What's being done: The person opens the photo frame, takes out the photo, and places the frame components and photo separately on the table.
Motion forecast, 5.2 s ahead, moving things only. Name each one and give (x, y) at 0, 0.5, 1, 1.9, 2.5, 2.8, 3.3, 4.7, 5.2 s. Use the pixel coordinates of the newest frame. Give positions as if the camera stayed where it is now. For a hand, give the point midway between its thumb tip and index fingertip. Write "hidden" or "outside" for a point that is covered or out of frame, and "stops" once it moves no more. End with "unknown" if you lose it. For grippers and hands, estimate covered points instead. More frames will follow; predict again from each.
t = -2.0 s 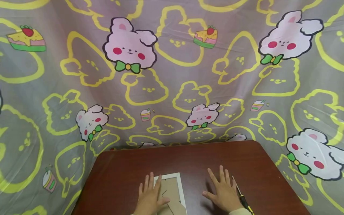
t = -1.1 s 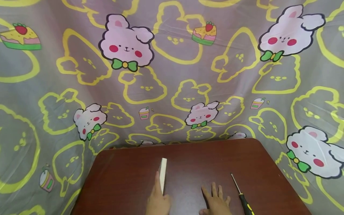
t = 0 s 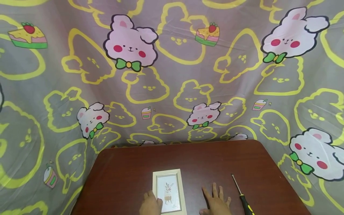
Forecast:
white photo frame: (169, 192) (171, 189) (171, 188) (171, 189) (171, 189) (170, 188) (169, 188) (161, 176) (162, 172)
left hand: (154, 198) (162, 193) (164, 203) (166, 189) (189, 188) (187, 187) (183, 186) (171, 174) (166, 173)
right hand: (201, 201) (201, 201) (203, 198) (202, 188) (201, 202) stops

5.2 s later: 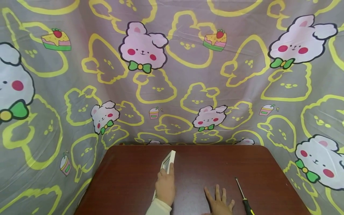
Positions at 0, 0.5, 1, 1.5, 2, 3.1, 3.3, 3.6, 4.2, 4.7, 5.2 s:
white photo frame: (166, 169) (169, 167) (173, 174) (172, 178) (172, 178) (172, 184) (172, 185) (172, 185) (175, 187) stops
left hand: (170, 171) (168, 170) (168, 172) (166, 172) (161, 174) (158, 186) (158, 187) (159, 188) (162, 185) (163, 193) (163, 193)

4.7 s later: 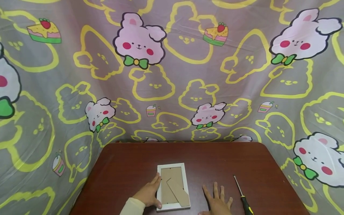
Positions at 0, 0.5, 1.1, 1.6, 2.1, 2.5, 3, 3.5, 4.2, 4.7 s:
black and yellow screwdriver: (243, 197) (243, 197) (242, 197) (239, 194) (235, 191) (225, 185) (212, 185) (203, 186) (186, 185) (183, 183)
right hand: (201, 201) (203, 200) (241, 198) unknown

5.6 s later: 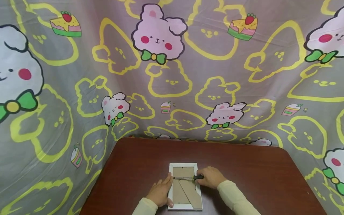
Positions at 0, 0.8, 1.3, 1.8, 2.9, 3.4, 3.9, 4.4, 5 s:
black and yellow screwdriver: (195, 178) (186, 172) (179, 173) (174, 175) (187, 170) (190, 164) (183, 173) (183, 176) (186, 174)
right hand: (198, 181) (191, 173) (182, 170) (176, 168) (190, 174) (191, 157) (181, 162) (181, 162) (185, 161)

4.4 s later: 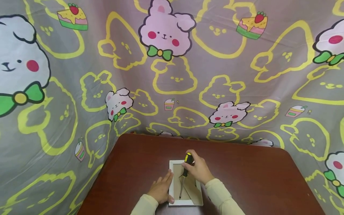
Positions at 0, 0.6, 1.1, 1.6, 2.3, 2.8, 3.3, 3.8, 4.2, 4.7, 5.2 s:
black and yellow screwdriver: (185, 173) (188, 172) (186, 172) (181, 171) (177, 171) (175, 170) (177, 176) (179, 185) (181, 172) (179, 180) (179, 193)
right hand: (184, 159) (188, 159) (185, 158) (177, 154) (172, 156) (168, 163) (171, 170) (173, 181) (176, 165) (174, 176) (174, 190)

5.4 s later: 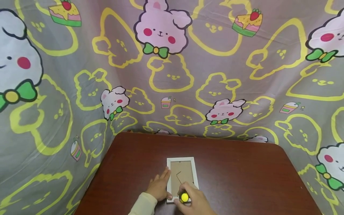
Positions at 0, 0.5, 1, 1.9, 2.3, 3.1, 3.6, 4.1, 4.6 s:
black and yellow screwdriver: (184, 196) (195, 187) (187, 179) (186, 180) (185, 179) (184, 179) (183, 179) (182, 180) (186, 179)
right hand: (177, 198) (190, 191) (186, 186) (184, 188) (184, 189) (183, 188) (182, 189) (180, 189) (185, 189)

